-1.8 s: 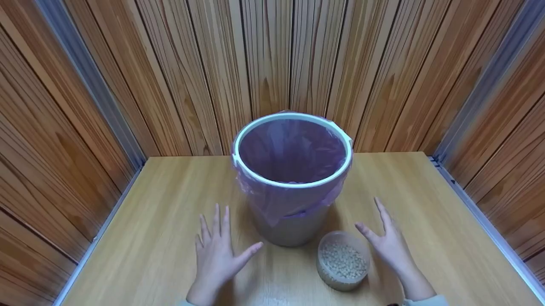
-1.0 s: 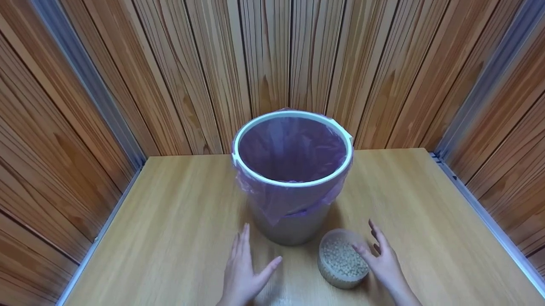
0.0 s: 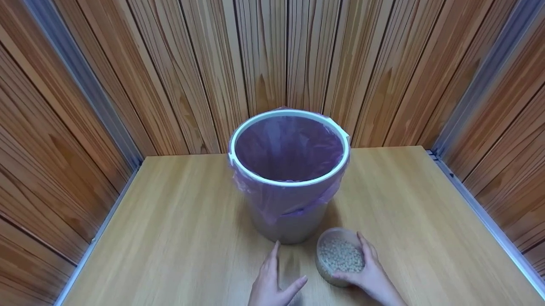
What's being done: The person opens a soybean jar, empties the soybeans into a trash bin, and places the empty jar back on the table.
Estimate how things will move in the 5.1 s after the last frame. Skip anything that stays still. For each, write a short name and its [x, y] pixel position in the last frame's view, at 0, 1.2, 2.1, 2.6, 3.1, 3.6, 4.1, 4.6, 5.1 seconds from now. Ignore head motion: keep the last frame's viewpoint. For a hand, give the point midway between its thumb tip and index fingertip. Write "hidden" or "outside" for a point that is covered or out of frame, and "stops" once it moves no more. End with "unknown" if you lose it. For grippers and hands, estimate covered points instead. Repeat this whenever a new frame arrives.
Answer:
clear plastic jar: [341, 258] [332, 258] [315, 261] [306, 258] [307, 261] [307, 262] [312, 267] [306, 264] [300, 255]
round translucent jar lid: [341, 252] [332, 253] [316, 255] [307, 254] [308, 256] [308, 257] [314, 262] [308, 255] [301, 249]
batch of soybeans: [341, 258] [331, 261] [314, 263] [306, 260] [307, 263] [306, 264] [311, 270] [306, 265] [300, 257]
left hand: [294, 259] [299, 258] [307, 261] [303, 263] [302, 262] [304, 262] [305, 266] [301, 260] [297, 256]
right hand: [353, 252] [343, 254] [327, 256] [322, 257] [317, 257] [312, 261] [321, 267] [324, 252] [325, 248]

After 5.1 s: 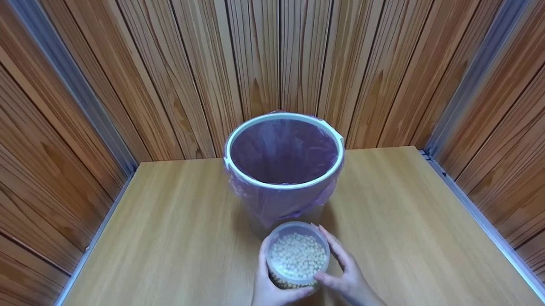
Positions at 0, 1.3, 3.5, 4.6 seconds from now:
clear plastic jar: [297, 258] [303, 269] [295, 263] [250, 237]
round translucent jar lid: [298, 252] [304, 264] [311, 250] [360, 246]
batch of soybeans: [297, 259] [303, 271] [294, 266] [250, 239]
left hand: [295, 259] [295, 269] [291, 264] [247, 242]
right hand: [322, 249] [327, 251] [325, 257] [369, 251]

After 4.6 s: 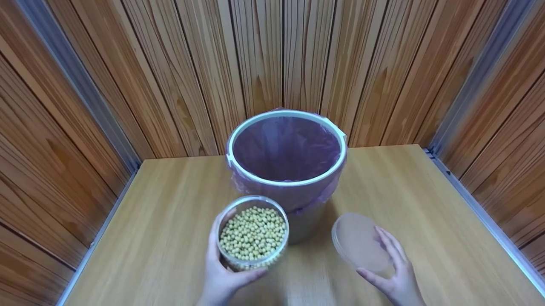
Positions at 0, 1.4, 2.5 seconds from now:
clear plastic jar: [252, 234] [231, 165] hidden
round translucent jar lid: [362, 243] [366, 259] [366, 259]
batch of soybeans: [252, 235] [231, 168] hidden
left hand: [249, 238] [228, 169] unknown
right hand: [372, 249] [374, 262] unknown

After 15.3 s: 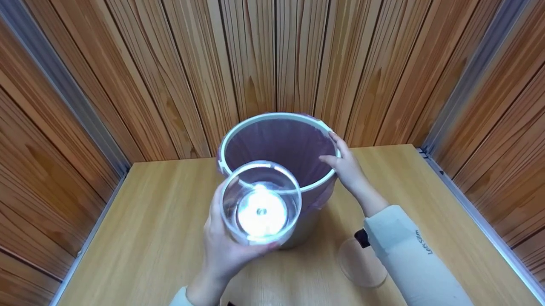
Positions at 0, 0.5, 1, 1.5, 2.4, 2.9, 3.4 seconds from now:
clear plastic jar: [261, 204] [265, 236] [274, 250] [281, 262] [288, 270] [290, 273] hidden
left hand: [259, 210] [260, 244] [271, 255] [280, 263] [289, 274] [288, 278] unknown

